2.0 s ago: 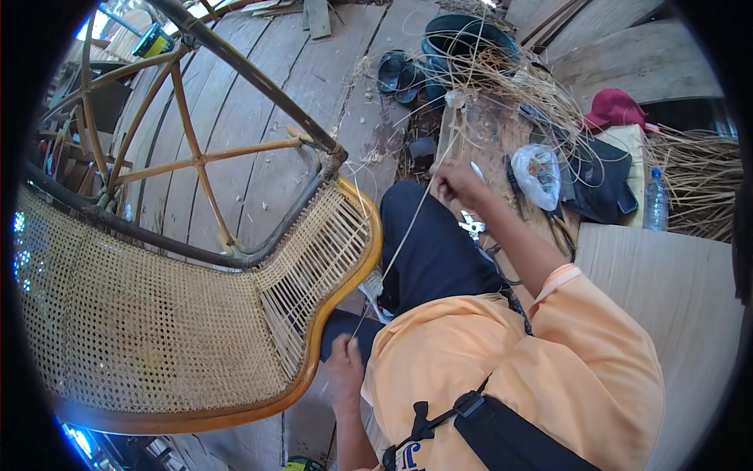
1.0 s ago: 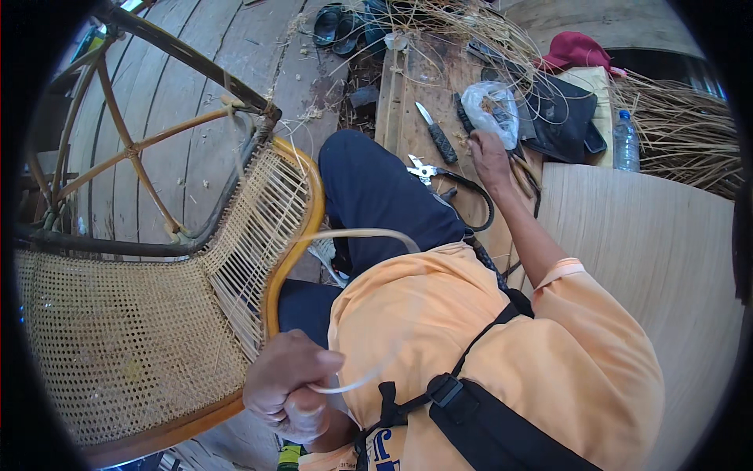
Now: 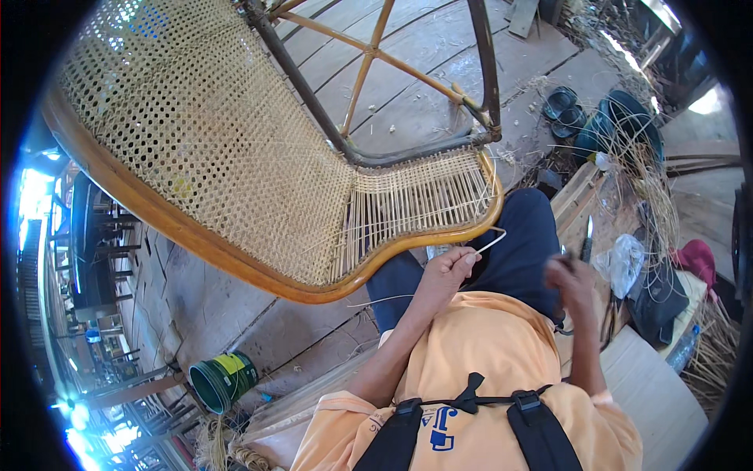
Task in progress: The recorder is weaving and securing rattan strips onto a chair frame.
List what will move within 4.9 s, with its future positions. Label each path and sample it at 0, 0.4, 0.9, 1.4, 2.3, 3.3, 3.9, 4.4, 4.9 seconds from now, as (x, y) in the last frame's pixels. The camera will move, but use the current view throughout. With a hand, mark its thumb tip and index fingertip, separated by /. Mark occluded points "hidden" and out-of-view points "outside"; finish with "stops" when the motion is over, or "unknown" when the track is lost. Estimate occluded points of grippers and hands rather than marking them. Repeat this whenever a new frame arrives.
long thin rattan strip: (494, 240) (465, 269) (508, 232) (466, 249) (454, 234) (462, 258) (470, 235) (379, 271) (418, 238)
dark broad-bladed scraping knife: (562, 288) (491, 267) (475, 261) (507, 229) (512, 237) hidden hidden hidden (464, 263)
left hand: (472, 258)/(476, 260) (439, 294)/(442, 298) (453, 268)/(453, 263) (443, 280)/(441, 281) (442, 253)/(442, 255) (448, 273)/(446, 271) (453, 261)/(451, 253) (378, 290)/(381, 291) (403, 249)/(401, 251)
right hand: (555, 263)/(552, 267) (482, 245)/(479, 246) (458, 260)/(457, 264) (489, 218)/(487, 226) (503, 200)/(500, 211) (505, 202)/(497, 189) (500, 223)/(505, 218) unknown

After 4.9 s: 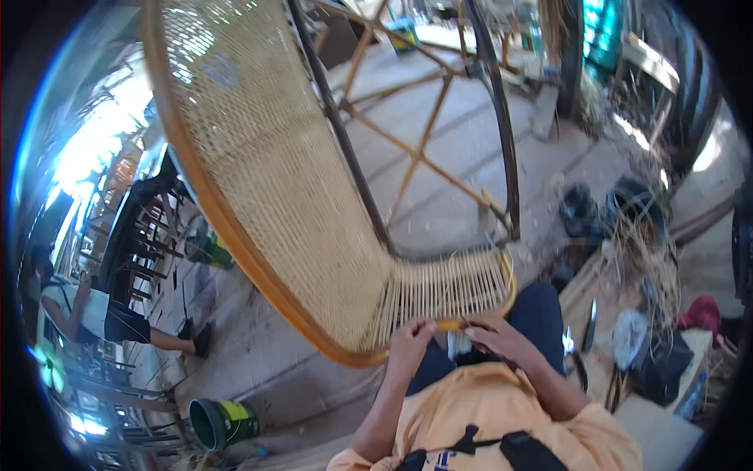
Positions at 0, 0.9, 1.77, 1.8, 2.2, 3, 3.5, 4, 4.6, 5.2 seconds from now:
long thin rattan strip: (445, 320) (444, 325) (436, 361) (435, 362) (412, 369) (415, 343) (418, 361) (420, 363) (416, 375) (411, 387)
dark broad-bladed scraping knife: (480, 339) (453, 367) (470, 368) (470, 369) (462, 353) (438, 370) (457, 363) (496, 315) (481, 333) (616, 175)
left hand: (431, 329)/(429, 331) (423, 359)/(426, 362) (396, 406)/(398, 406) (392, 410)/(394, 409) (341, 447)/(342, 446) (381, 381)/(376, 371) (395, 399)/(398, 401) (347, 434)/(350, 436) (311, 390)/(317, 385) (283, 436)/(291, 436)
right hand: (469, 334)/(464, 336) (431, 359)/(427, 355) (446, 357)/(444, 357) (446, 356)/(444, 356) (441, 337)/(439, 341) (413, 359)/(412, 355) (430, 346)/(430, 348) (473, 296)/(477, 300) (461, 311)/(460, 317) (604, 156)/(599, 157)

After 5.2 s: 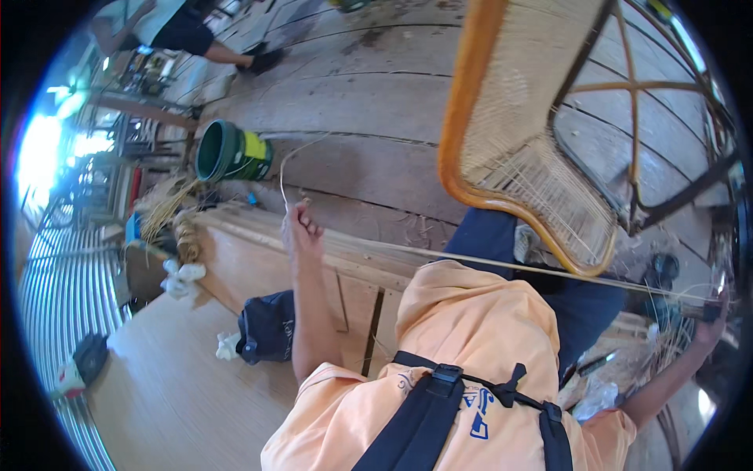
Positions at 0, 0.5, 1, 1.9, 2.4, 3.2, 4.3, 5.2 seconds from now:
long thin rattan strip: (482, 260) (659, 296) (581, 285) (577, 249) (550, 265) (548, 246) (582, 264) (570, 268)
dark broad-bladed scraping knife: (711, 311) (662, 319) (629, 311) (560, 293) (569, 307) (562, 290) hidden (571, 312)
left hand: (296, 208)/(304, 212) (638, 316)/(650, 288) (495, 243)/(491, 245) (538, 253)/(540, 248) (490, 263)/(488, 260) (520, 261)/(515, 261) (551, 267)/(547, 270) (524, 272)/(520, 272)
right hand: (720, 291)/(718, 285) (682, 294)/(682, 287) unknown

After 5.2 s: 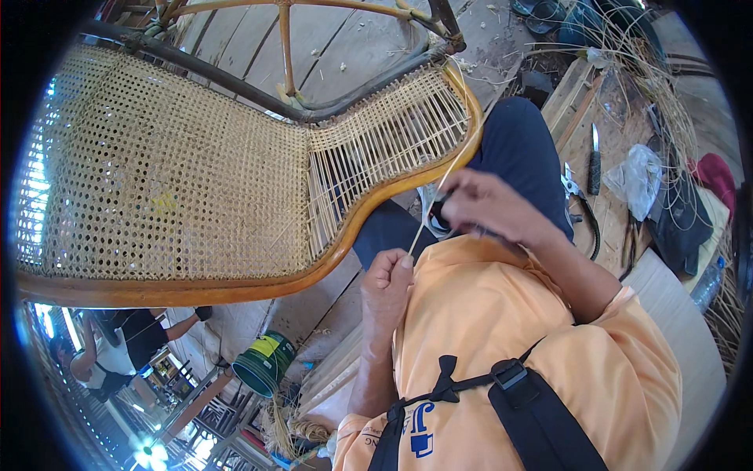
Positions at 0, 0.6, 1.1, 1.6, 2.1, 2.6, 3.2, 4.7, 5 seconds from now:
long thin rattan strip: (441, 186) (433, 201) (459, 175) (448, 180) (439, 187) (431, 221) (463, 183) (435, 222) (443, 220)
dark broad-bladed scraping knife: (476, 231) (446, 270) (470, 238) (472, 244) (459, 257) (475, 244) (480, 245) (501, 215) (501, 214)
left hand: (409, 258)/(410, 258) (399, 277)/(402, 274) (420, 273)/(407, 257) (416, 243)/(407, 230) (412, 246)/(415, 246) (385, 294)/(387, 294) (361, 297)/(346, 275) (349, 326)/(352, 332) (332, 352)/(329, 349)
right hand: (448, 210)/(442, 203) (422, 256)/(419, 257) (443, 219)/(442, 213) (437, 218)/(434, 217) (428, 236)/(429, 231) (440, 213)/(438, 219) (445, 222)/(445, 221) (470, 179)/(469, 184) (471, 183)/(473, 188)

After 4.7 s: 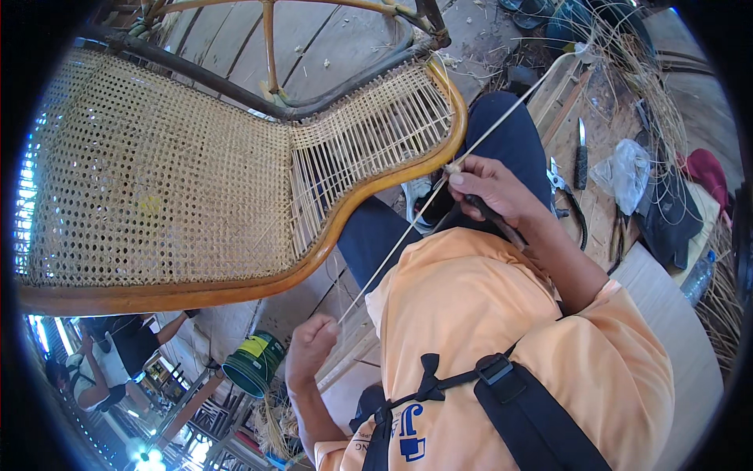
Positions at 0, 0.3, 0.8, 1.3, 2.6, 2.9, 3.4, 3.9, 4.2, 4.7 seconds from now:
long thin rattan strip: (418, 218) (426, 216) (429, 165) (413, 207) (406, 208) (431, 126) (412, 192) (418, 192) (417, 194) (450, 183)
dark broad-bladed scraping knife: (485, 210) (484, 210) (442, 244) (464, 220) (571, 228) stops
left hand: (335, 325)/(337, 331) (320, 351)/(316, 348) (405, 222)/(406, 223) (367, 290)/(372, 289) (394, 272)/(397, 271) (357, 223)/(375, 223) (388, 247)/(390, 248) (367, 264)/(369, 265) (368, 267)/(370, 268) (425, 244)/(426, 240)
right hand: (453, 174)/(452, 179) (454, 178)/(456, 183) (413, 210)/(412, 212) (429, 189)/(436, 195) (589, 198)/(590, 206) (604, 101)/(601, 87) (427, 161)/(423, 163) (479, 104)/(472, 106) (481, 99)/(474, 100) (461, 190)/(452, 196)

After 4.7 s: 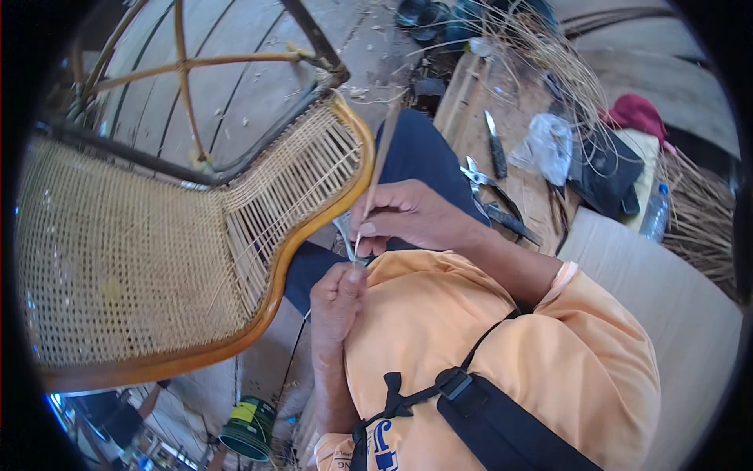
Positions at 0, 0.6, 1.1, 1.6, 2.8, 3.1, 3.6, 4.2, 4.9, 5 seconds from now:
long thin rattan strip: (366, 212) (291, 197) (374, 218) (345, 229) (367, 233) (359, 222) (361, 252) (311, 282) (324, 243) (325, 247)
dark broad-bladed scraping knife: (509, 223) (499, 218) (400, 258) (386, 276) (399, 239) (380, 267) (393, 280) (419, 192) (360, 279) (357, 275)
left hand: (359, 274)/(362, 270) (288, 235)/(295, 236) (361, 255)/(364, 261) (345, 265)/(351, 268) (348, 297)/(318, 266) (355, 271)/(346, 255) (354, 298)/(355, 295) (313, 324)/(317, 324) (324, 295)/(330, 294) (328, 292)/(333, 290)
right hand: (371, 216)/(365, 224) (507, 223)/(508, 207) (387, 253)/(379, 238) (353, 269)/(351, 258) (375, 223)/(373, 211) (355, 263)/(349, 250) (364, 269)/(361, 265) (409, 169)/(402, 157) (335, 289)/(334, 276) (329, 283)/(331, 272)

